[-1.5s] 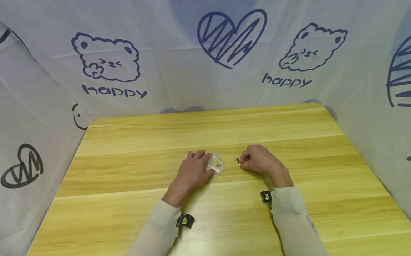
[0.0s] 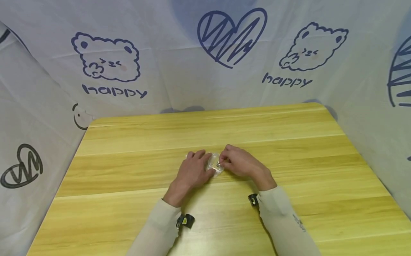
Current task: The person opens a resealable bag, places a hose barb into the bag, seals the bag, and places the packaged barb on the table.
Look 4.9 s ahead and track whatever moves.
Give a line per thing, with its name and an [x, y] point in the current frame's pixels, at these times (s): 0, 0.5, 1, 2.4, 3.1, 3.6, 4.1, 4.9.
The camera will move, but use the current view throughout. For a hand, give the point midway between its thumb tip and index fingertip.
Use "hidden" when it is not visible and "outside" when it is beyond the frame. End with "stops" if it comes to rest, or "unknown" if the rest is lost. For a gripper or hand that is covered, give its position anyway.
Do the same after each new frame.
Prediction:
small metal hose barb: hidden hidden [238, 161] [242, 160] [232, 151] [222, 161] hidden hidden
right hand: [219, 162] [228, 156] [236, 158] [240, 160] [230, 152] [221, 158] [225, 156] [237, 155]

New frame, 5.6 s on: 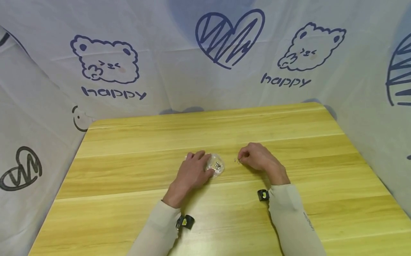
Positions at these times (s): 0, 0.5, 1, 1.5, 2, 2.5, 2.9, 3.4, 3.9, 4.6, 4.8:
small metal hose barb: [239, 161] [238, 161] [241, 160] [242, 161] [230, 153] [219, 163] hidden hidden hidden hidden hidden
right hand: [237, 159] [235, 160] [238, 160] [239, 160] [228, 153] [218, 161] [219, 159] [233, 154] [234, 159] stops

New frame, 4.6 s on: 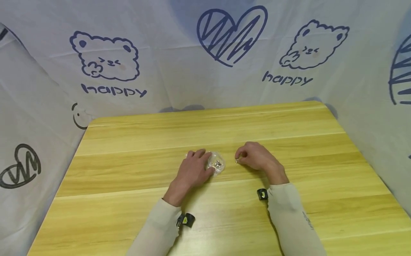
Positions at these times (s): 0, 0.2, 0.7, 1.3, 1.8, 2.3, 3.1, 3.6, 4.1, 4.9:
small metal hose barb: [238, 159] [237, 159] [238, 160] [235, 154] [225, 157] [219, 162] hidden hidden hidden hidden
right hand: [234, 159] [234, 160] [236, 160] [233, 154] [224, 155] [219, 159] [236, 155] [234, 161] stops

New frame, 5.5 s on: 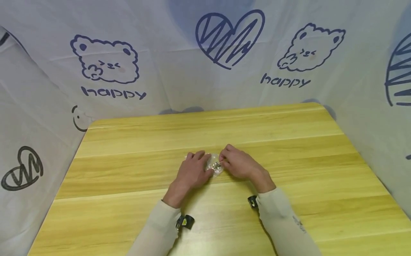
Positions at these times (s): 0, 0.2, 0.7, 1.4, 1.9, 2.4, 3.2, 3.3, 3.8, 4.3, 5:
left hand: [210, 160] [210, 160] [210, 159] [204, 149] [203, 155] [202, 158] [200, 161] [201, 162] [200, 165] [202, 168] [208, 172]
right hand: [218, 160] [217, 161] [221, 157] [226, 146] [223, 150] [223, 159] [220, 167] [219, 165] [221, 158] [223, 162] [229, 151]

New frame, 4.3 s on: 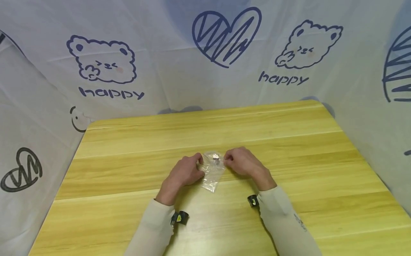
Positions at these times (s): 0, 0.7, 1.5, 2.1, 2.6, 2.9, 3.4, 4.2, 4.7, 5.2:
clear resealable plastic bag: [213, 171] [218, 169] [221, 160] [225, 157] [225, 154] [219, 150] [213, 153] [213, 151] [214, 154] [219, 153]
left hand: [201, 167] [207, 171] [202, 153] [206, 150] [205, 146] [203, 144] [198, 143] [191, 138] [195, 141] [198, 142]
right hand: [222, 160] [228, 150] [230, 142] [231, 138] [231, 138] [229, 139] [226, 140] [222, 151] [229, 142] [231, 136]

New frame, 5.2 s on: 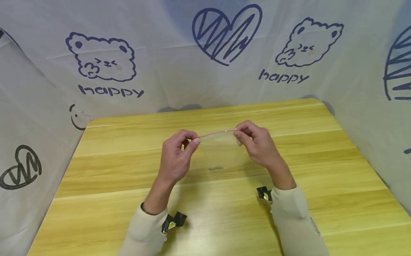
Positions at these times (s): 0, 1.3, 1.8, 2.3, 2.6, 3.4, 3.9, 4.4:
left hand: [199, 140] [198, 139] [199, 139] [200, 139] [202, 139] [205, 141] [208, 142] [209, 143]
right hand: [232, 134] [235, 137] [231, 139] [227, 139] [225, 138] [220, 142] [215, 143] [214, 145]

